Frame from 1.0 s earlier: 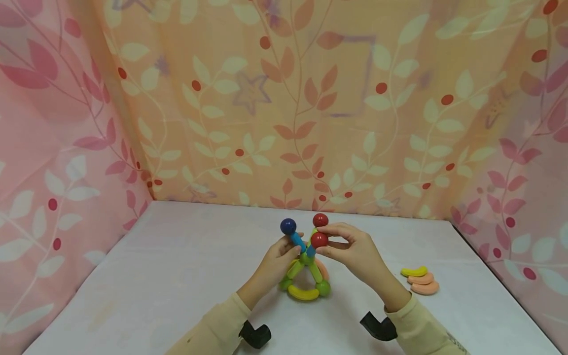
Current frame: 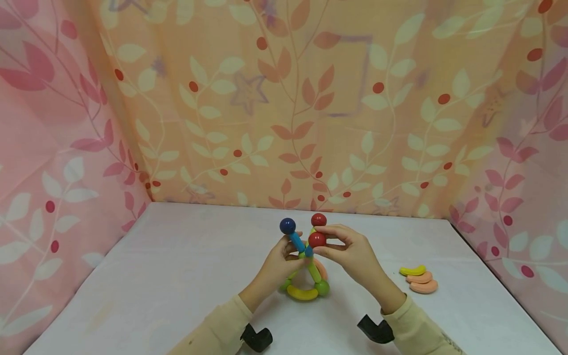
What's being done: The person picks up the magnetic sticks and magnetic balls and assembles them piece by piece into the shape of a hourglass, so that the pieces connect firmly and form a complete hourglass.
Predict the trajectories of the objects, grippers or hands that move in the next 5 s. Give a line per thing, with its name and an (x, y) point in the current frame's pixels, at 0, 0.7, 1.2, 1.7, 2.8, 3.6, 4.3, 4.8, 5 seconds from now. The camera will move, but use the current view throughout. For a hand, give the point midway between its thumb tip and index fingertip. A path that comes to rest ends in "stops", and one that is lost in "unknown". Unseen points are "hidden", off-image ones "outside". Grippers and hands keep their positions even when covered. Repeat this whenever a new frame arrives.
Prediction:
peach curved magnetic stick: (424, 288) (424, 288) (424, 288) (424, 288) (421, 284) (393, 261) (347, 230) (338, 228) (336, 230)
right hand: (314, 241) (346, 233) (418, 252) (437, 280) (429, 280) (390, 256) (343, 219) (336, 217) (335, 218)

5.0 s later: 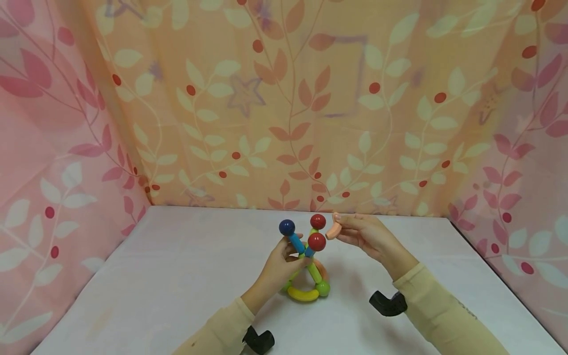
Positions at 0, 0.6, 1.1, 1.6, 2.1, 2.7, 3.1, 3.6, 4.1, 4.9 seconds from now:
peach curved magnetic stick: (413, 273) (413, 273) (413, 273) (413, 273) (413, 273) (413, 273) (413, 273) (413, 273) (410, 273) (405, 260)
right hand: (334, 218) (331, 223) (327, 225) (327, 226) (340, 225) (393, 239) (415, 253) (422, 266) (413, 264) (407, 251)

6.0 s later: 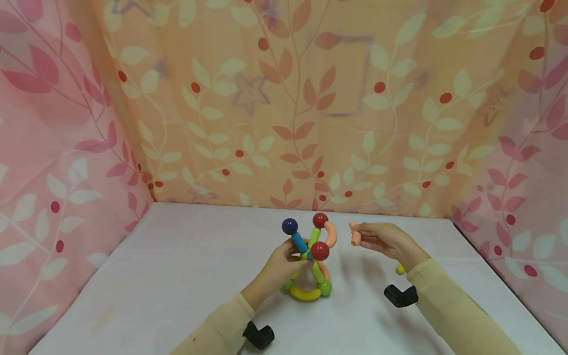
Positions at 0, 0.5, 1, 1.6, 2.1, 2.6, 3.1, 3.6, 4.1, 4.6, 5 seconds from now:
peach curved magnetic stick: (356, 236) (347, 225) (339, 220) (327, 206) (318, 205) (315, 206) (311, 205) (309, 206) (307, 206) (305, 208) (303, 209)
left hand: (311, 252) (309, 253) (304, 244) stops
right hand: (353, 226) (343, 217) (335, 210) (324, 199) (313, 196) (309, 199) (307, 203) (308, 205) (307, 205) (303, 207) (304, 209)

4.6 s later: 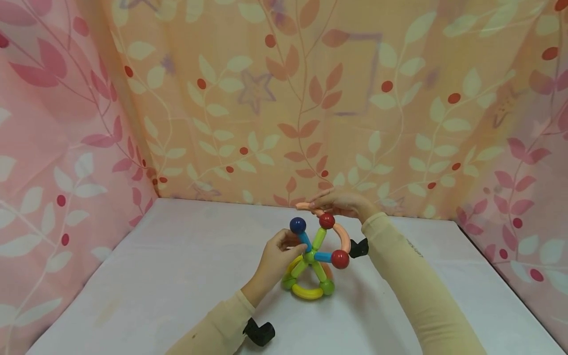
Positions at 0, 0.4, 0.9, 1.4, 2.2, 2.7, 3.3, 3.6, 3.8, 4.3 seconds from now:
right hand: (307, 206) (308, 208) (307, 214) (309, 215) (309, 217) (308, 210) (309, 214) (313, 211) (318, 207) (339, 232)

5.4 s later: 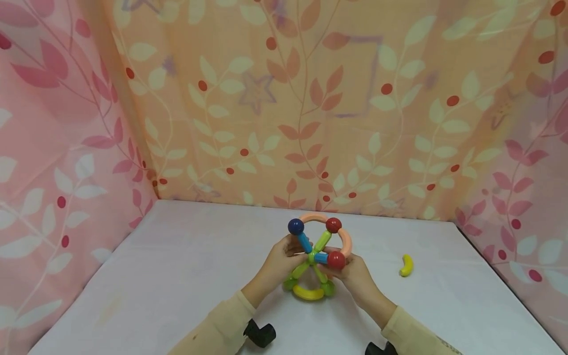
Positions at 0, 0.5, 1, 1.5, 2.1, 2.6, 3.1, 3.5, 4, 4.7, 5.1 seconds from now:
red magnetic ball: (335, 260) (336, 259) (335, 256) (336, 256) (338, 254) (339, 254) (339, 254) (342, 247) stops
peach curved magnetic stick: (346, 240) (347, 240) (345, 237) (345, 237) (344, 234) (343, 234) (343, 233) (339, 227) stops
peach curved magnetic stick: (314, 216) (313, 216) (312, 216) (311, 215) (308, 216) (306, 216) (306, 216) (304, 215) stops
left hand: (308, 249) (308, 249) (308, 248) (307, 249) (306, 248) (306, 244) (295, 228) (295, 228) (294, 226) stops
right hand: (320, 258) (318, 255) (316, 255) (312, 258) (311, 257) (326, 276) (328, 281) (329, 275) (339, 247) (353, 237) (409, 251)

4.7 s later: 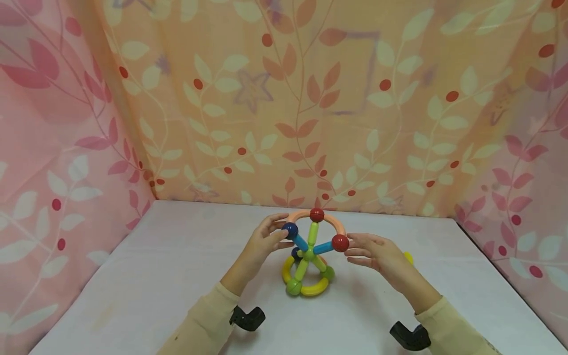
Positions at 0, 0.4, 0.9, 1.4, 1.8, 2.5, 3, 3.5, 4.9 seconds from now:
magnetic stick-and-ball hourglass structure: (309, 254) (309, 255) (309, 256) (309, 255) (309, 255) (309, 255) (308, 255) (308, 255) (301, 270)
yellow curved magnetic stick: (409, 257) (406, 263) (407, 266) (390, 265) (369, 263) (330, 267) (314, 256) (308, 247) (308, 245)
right hand: (352, 236) (408, 249) (414, 261) unknown

